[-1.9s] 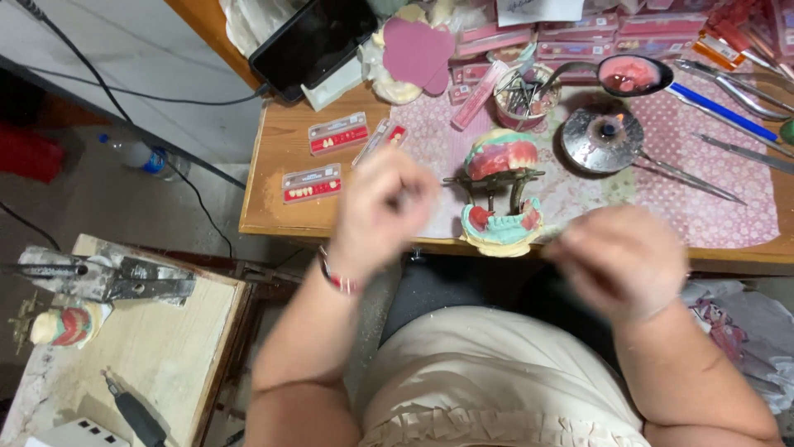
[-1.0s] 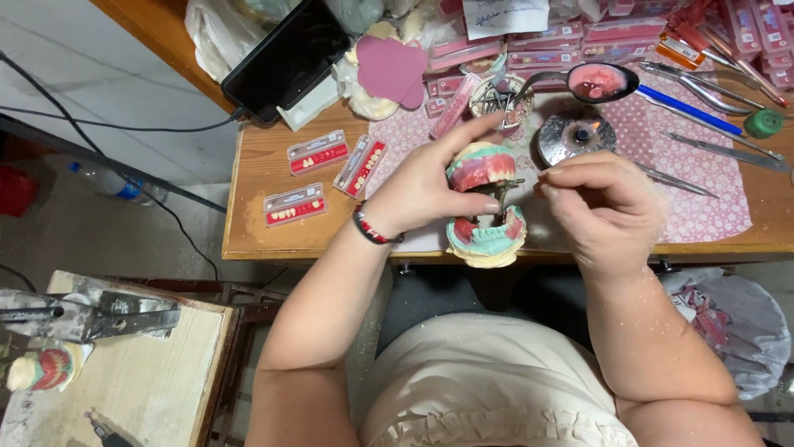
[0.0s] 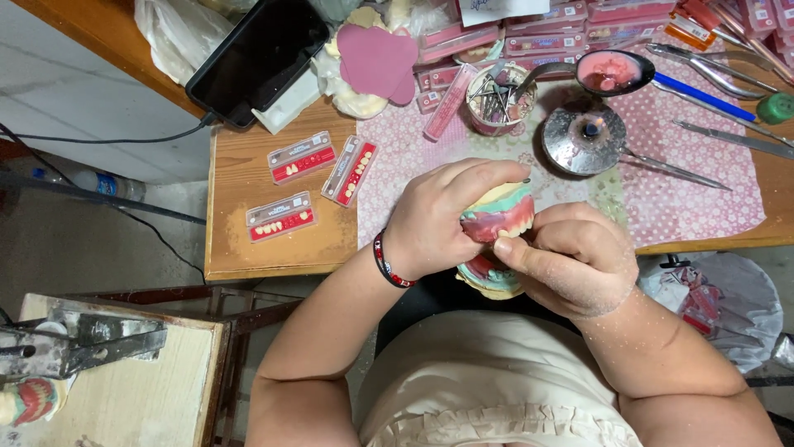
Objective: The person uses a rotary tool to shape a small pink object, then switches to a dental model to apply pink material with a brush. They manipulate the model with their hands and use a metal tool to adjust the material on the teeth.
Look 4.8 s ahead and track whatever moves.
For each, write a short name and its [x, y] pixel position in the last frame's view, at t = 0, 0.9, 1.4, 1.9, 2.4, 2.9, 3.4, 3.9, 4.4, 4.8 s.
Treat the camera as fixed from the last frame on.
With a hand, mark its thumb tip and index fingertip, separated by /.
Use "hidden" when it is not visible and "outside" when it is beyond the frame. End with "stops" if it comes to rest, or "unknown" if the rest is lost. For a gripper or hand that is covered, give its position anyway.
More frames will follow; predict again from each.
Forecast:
dental model on hinged articulator: [496, 233] [496, 237] [501, 221] [516, 235] [518, 237] [521, 238] stops
small artificial tooth: [502, 233] [494, 228] [492, 209] [499, 235] hidden hidden hidden hidden hidden hidden
left hand: [510, 220]/[525, 172] [515, 215]/[522, 174] [502, 232]/[493, 139] [509, 236]/[501, 246] [505, 237]/[516, 247] [501, 229]/[514, 243] [498, 235]/[504, 252] stops
right hand: [504, 228]/[506, 249] [517, 224]/[529, 186] [506, 207]/[511, 174] [514, 224]/[518, 200] [517, 231]/[518, 210] stops

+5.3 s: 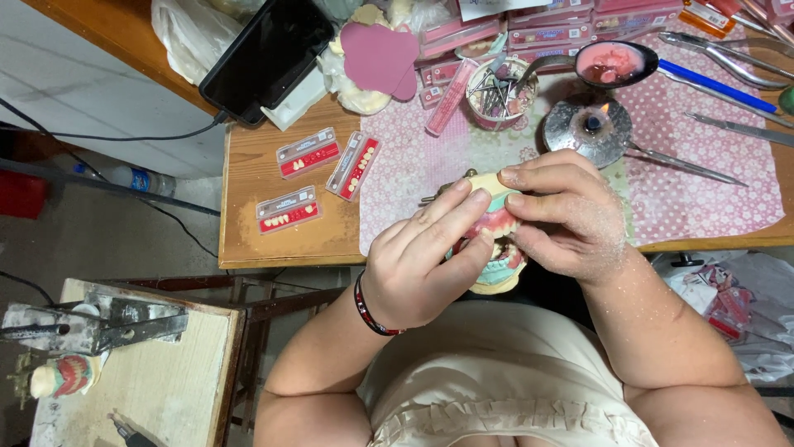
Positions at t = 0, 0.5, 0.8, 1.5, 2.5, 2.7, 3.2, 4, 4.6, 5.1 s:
dental model on hinged articulator: [498, 232] [497, 232] [498, 232] [495, 233] [485, 222] [485, 222] [488, 235] [492, 233] [500, 222] [495, 206]
left hand: [482, 223]/[492, 242] [484, 226]/[492, 242] [488, 225]/[493, 243] [484, 232]/[489, 236] [482, 308]/[480, 182] [490, 299]/[481, 180] [500, 299]/[489, 219] [468, 254]/[493, 194] [478, 213]/[505, 166] [451, 179]/[478, 134]
right hand: [505, 224]/[505, 203] [506, 226]/[507, 202] [505, 224]/[505, 203] [503, 223]/[505, 201] [519, 298]/[506, 177] [501, 288]/[508, 174] [503, 288]/[514, 208] [505, 285]/[519, 204] [524, 258]/[534, 227] [546, 247]/[548, 217]

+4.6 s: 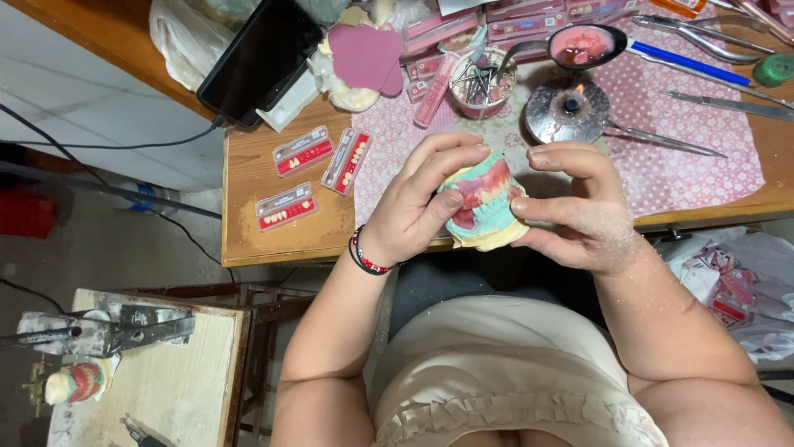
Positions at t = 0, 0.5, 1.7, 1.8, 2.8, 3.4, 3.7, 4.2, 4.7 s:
dental model on hinged articulator: [484, 202] [479, 188] [506, 170] [505, 172] stops
slim metal wax spatula: [666, 140] [666, 140] [664, 113] [681, 109] [674, 62] [651, 81] [652, 78] [650, 81] [657, 70]
left hand: [461, 194]/[485, 148] [435, 163]/[459, 120] [495, 155]/[517, 106] [494, 160]/[511, 105] [501, 178]/[498, 114] stops
right hand: [510, 238]/[517, 206] [531, 225]/[531, 196] [672, 104]/[650, 101] [691, 99]/[665, 97] [682, 50]/[665, 48] [650, 80]/[643, 72] [649, 76]/[642, 68] [650, 78]/[641, 71] [668, 62]/[653, 59]

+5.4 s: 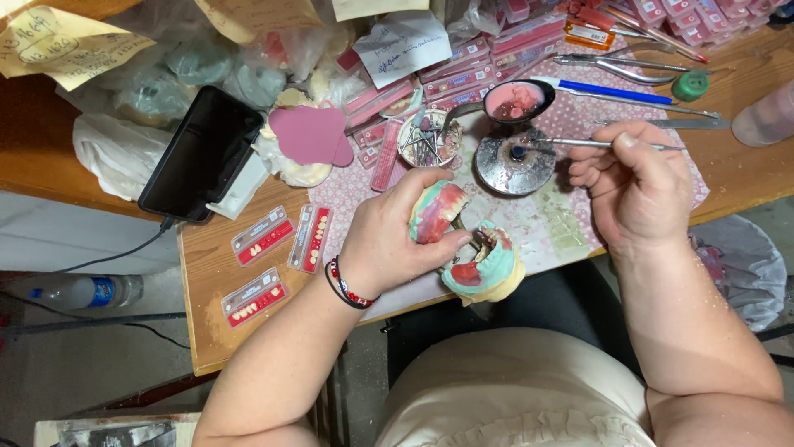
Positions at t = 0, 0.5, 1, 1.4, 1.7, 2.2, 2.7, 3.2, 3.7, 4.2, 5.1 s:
slim metal wax spatula: [598, 144] [595, 146] [595, 166] [549, 220] [550, 223] [556, 211] [541, 226] [581, 170] [594, 160] [597, 164] [550, 258]
left hand: [465, 236]/[446, 177] [463, 239]/[451, 181] [463, 238]/[451, 183] [465, 239]/[451, 180] [464, 238]/[450, 180] [464, 239]/[451, 180] [464, 239]/[450, 182] [463, 237]/[449, 180] [454, 233]/[453, 175] [454, 233]/[453, 176] [448, 234]/[448, 174]
right hand: [616, 141]/[598, 137] [612, 143]/[595, 140] [608, 160]/[587, 159] [562, 225]/[543, 215] [562, 228]/[545, 216] [572, 218]/[554, 207] [553, 232]/[535, 220] [601, 172]/[568, 157] [584, 156]/[583, 148] [589, 161]/[584, 153] [531, 254]/[516, 249]

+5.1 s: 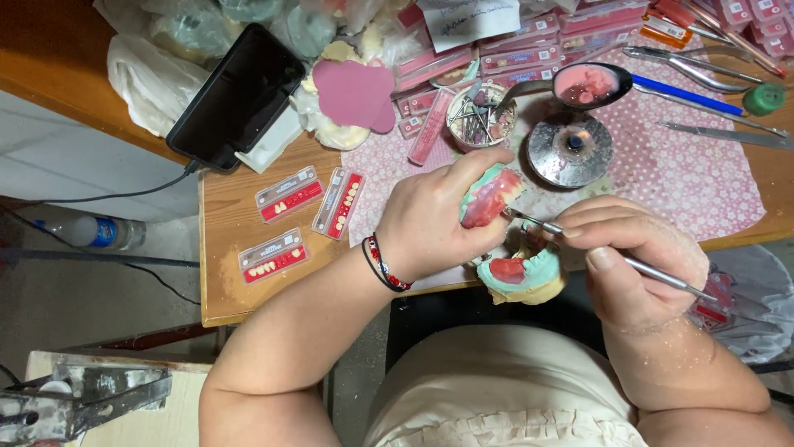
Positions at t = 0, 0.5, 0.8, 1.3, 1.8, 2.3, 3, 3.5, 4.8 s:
dental model on hinged articulator: [509, 233] [508, 233] [506, 233] [502, 232] [496, 219] [516, 255] [515, 257] [512, 254] [491, 227]
slim metal wax spatula: [613, 256] [598, 254] [588, 259] [577, 281] [510, 236] [485, 177] [440, 180] [432, 170] [740, 24]
left hand: [494, 218]/[507, 153] [491, 219]/[503, 152] [493, 221]/[500, 156] [491, 217]/[501, 155] [500, 211]/[503, 152] [502, 219]/[498, 142] [495, 210]/[478, 202] [489, 208]/[458, 213] [474, 213]/[510, 161]
right hand: [593, 249]/[573, 242] [583, 250]/[556, 241] [576, 253]/[545, 245] [547, 272]/[524, 263] [526, 288]/[506, 260] [527, 205]/[505, 204] [487, 185]/[492, 204] [491, 179]/[479, 196] [662, 21]/[696, 16]

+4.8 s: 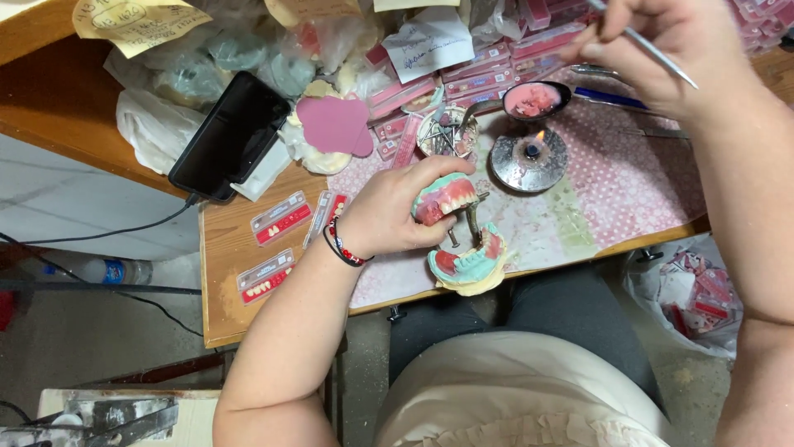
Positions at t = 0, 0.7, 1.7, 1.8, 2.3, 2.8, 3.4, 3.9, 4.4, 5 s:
slim metal wax spatula: [643, 42] [586, 166] hidden hidden hidden hidden hidden hidden hidden hidden
red tooth card with two teeth: [280, 217] [280, 217] [280, 217] [280, 217] [285, 214] [305, 223] [307, 217] [293, 222] [293, 222] hidden
red tooth card with molars: [325, 214] [325, 214] [325, 214] [324, 217] [348, 193] [341, 199] [342, 201] [309, 278] hidden hidden
red tooth card with front teeth: [264, 276] [264, 276] [261, 284] [257, 285] [240, 288] [223, 291] [223, 291] [223, 291] [223, 291] hidden
left hand: [443, 221]/[468, 172] [457, 234]/[466, 164] [231, 304]/[236, 282] [228, 306]/[231, 287] [245, 241]/[251, 224] [273, 244]/[274, 250] [282, 241]/[287, 242] [276, 392]/[280, 383] outside outside
right hand: [581, 44]/[606, 39] [603, 176]/[591, 162] [317, 361]/[296, 294] [312, 357]/[296, 282] [292, 323]/[289, 239] [298, 322]/[296, 241] [304, 315]/[302, 235] [303, 381]/[296, 382] outside outside

